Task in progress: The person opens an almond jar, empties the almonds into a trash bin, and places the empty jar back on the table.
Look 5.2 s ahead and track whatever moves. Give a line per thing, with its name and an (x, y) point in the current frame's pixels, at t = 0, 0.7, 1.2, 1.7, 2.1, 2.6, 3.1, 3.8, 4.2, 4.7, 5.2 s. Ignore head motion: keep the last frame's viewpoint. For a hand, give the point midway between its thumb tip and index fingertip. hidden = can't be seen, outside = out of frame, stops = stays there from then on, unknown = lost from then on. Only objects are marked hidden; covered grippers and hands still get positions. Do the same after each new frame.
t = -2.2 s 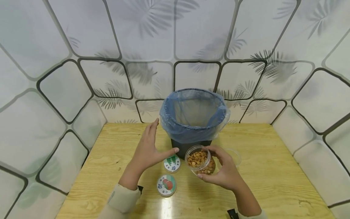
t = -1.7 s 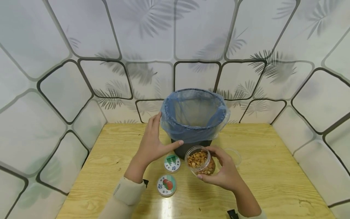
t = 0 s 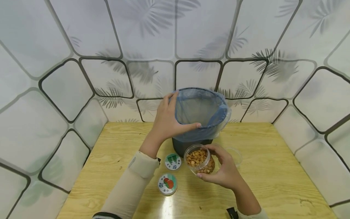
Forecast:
clear plastic almond jar: (200, 160) (200, 160) (203, 156) (209, 152) (215, 147) (226, 135) (231, 127) (232, 117) (235, 108) (232, 101) (228, 99)
right hand: (200, 160) (200, 160) (203, 156) (209, 152) (215, 147) (226, 137) (232, 128) (231, 117) (235, 110) (229, 102) (225, 101)

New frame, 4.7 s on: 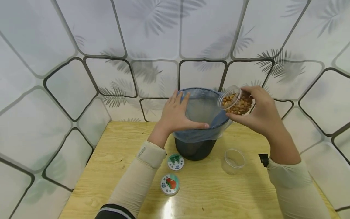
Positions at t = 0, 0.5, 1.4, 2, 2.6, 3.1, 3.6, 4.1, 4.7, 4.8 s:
clear plastic almond jar: (237, 102) (233, 100) (230, 99) (231, 99) (231, 99) (230, 99) (230, 99) stops

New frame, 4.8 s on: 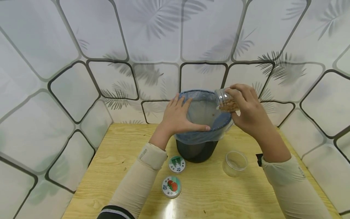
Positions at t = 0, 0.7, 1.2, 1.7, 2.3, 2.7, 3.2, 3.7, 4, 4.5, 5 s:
clear plastic almond jar: (228, 100) (225, 100) (225, 100) (234, 97) (248, 104) (257, 118) (247, 140) (238, 150) (234, 154) (223, 160) (215, 170)
right hand: (230, 100) (230, 97) (227, 100) (232, 97) (248, 104) (257, 116) (245, 136) (236, 146) (231, 150) (219, 158) (212, 166)

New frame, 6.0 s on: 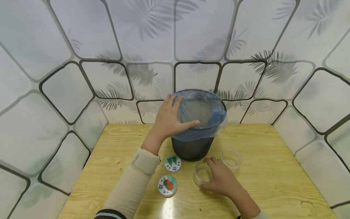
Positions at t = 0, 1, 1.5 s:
right hand: (201, 173) (204, 163) (214, 147)

